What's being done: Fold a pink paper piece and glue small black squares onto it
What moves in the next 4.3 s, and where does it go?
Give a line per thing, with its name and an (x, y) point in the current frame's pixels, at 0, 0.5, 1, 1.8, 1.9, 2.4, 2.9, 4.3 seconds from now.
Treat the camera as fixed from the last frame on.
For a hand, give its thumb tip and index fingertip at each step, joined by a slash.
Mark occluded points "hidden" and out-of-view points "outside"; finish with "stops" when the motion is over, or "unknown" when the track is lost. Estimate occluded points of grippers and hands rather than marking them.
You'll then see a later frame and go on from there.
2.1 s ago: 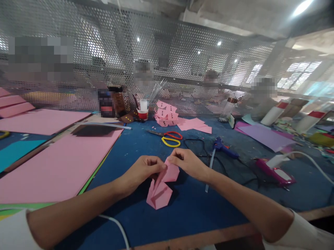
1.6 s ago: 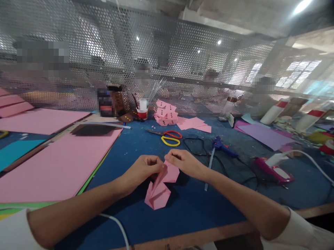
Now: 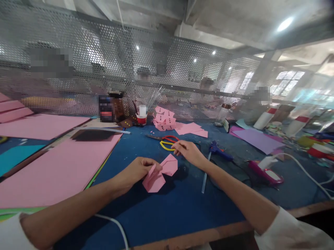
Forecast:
folded pink paper glasses: (160, 173) (152, 179) (153, 177) (152, 183) (149, 187) (151, 195) (151, 194) (150, 192)
left hand: (161, 170)/(161, 173) (156, 175)/(156, 173) (157, 171)/(157, 170) (159, 169)/(158, 173) (160, 170)/(157, 175) (161, 177)/(156, 181) (161, 175)/(156, 180) (159, 174)/(155, 177)
right hand: (175, 144)/(172, 149) (165, 141)/(166, 136) (169, 144)/(170, 141) (165, 164)/(168, 172) (163, 167)/(166, 174) (167, 172)/(168, 178) (166, 171)/(169, 178) (162, 171)/(166, 178)

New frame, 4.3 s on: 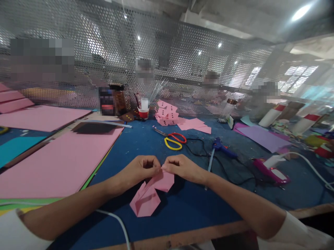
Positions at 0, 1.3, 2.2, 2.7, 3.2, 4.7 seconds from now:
folded pink paper glasses: (152, 188) (160, 163) (164, 157) (164, 160) (163, 179) (159, 151)
left hand: (162, 170)/(158, 173) (158, 154)/(156, 167) (158, 152)/(157, 165) (156, 157)/(160, 168) (160, 167)/(164, 157) (152, 149)/(152, 150)
right hand: (165, 167)/(169, 174) (174, 147)/(176, 156) (177, 144)/(178, 153) (178, 143)/(179, 153) (170, 151)/(171, 165) (171, 155)/(171, 152)

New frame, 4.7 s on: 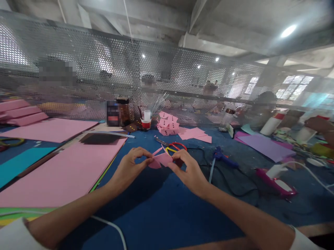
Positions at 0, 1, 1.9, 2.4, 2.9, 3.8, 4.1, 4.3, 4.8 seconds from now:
folded pink paper glasses: (160, 160) (163, 162) (165, 152) (166, 152) (165, 161) (171, 172) (161, 168) (161, 168) (156, 175)
left hand: (154, 159)/(153, 160) (155, 161)/(157, 163) (147, 151)/(151, 146) (149, 152)/(151, 148) (164, 158)/(164, 156) (170, 169)/(170, 167) (168, 169)/(169, 170) (169, 170)/(169, 171) (166, 171)/(168, 171)
right hand: (172, 164)/(172, 162) (174, 159)/(172, 158) (180, 150)/(178, 150) (180, 152)/(179, 152) (174, 169)/(168, 169) (178, 163)/(175, 164) (177, 164)/(175, 165) (175, 166)/(173, 167) (172, 169)/(171, 171)

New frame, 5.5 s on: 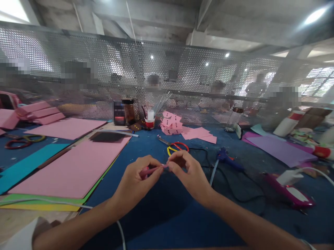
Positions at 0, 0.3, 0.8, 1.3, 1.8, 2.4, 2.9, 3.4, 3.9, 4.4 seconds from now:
right hand: (172, 163)/(171, 162) (170, 171)/(164, 167) (169, 171)/(166, 167) (169, 169)/(165, 167) (169, 169)/(164, 167) (168, 170)/(164, 167) (168, 169)/(165, 167) (168, 169)/(166, 169) (169, 167)/(170, 169) (170, 165)/(170, 168)

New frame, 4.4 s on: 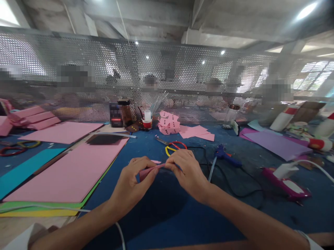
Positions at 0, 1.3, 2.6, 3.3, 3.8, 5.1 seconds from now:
folded pink paper glasses: (154, 168) (153, 171) (154, 168) (153, 158) (154, 164) (163, 175)
left hand: (158, 170)/(158, 173) (158, 172)/(160, 174) (157, 170)/(159, 172) (162, 184)/(168, 184) (168, 195)/(175, 193) (159, 194)/(166, 180)
right hand: (167, 165)/(167, 168) (165, 170)/(167, 174) (169, 160)/(166, 171) (167, 163)/(162, 170) (164, 172)/(153, 168) (170, 162)/(164, 167)

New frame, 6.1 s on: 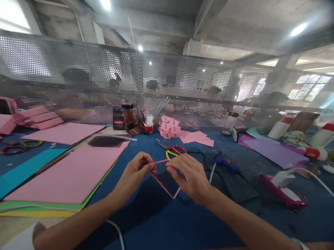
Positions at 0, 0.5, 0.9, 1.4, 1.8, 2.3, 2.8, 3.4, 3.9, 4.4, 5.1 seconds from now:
folded pink paper glasses: (164, 183) (166, 193) (161, 203) (160, 206) (159, 207) (159, 208) (157, 208) (157, 209) (157, 209) (157, 208) (153, 214)
left hand: (155, 163)/(153, 164) (161, 169)/(162, 168) (162, 171)/(163, 174) (163, 173)/(162, 175) (163, 173)/(163, 176) (162, 175)/(162, 177) (162, 175)/(163, 177) (161, 175)/(162, 180) (160, 175)/(161, 179) (160, 174)/(161, 179) (159, 172)/(160, 178)
right hand: (171, 171)/(165, 167) (170, 167)/(167, 167) (167, 171)/(165, 170) (167, 172)/(165, 172) (166, 174)/(165, 172) (168, 173)/(166, 174) (168, 173)/(166, 175) (167, 175)/(163, 176) (168, 178)/(162, 178) (169, 177)/(161, 178) (165, 174)/(163, 173)

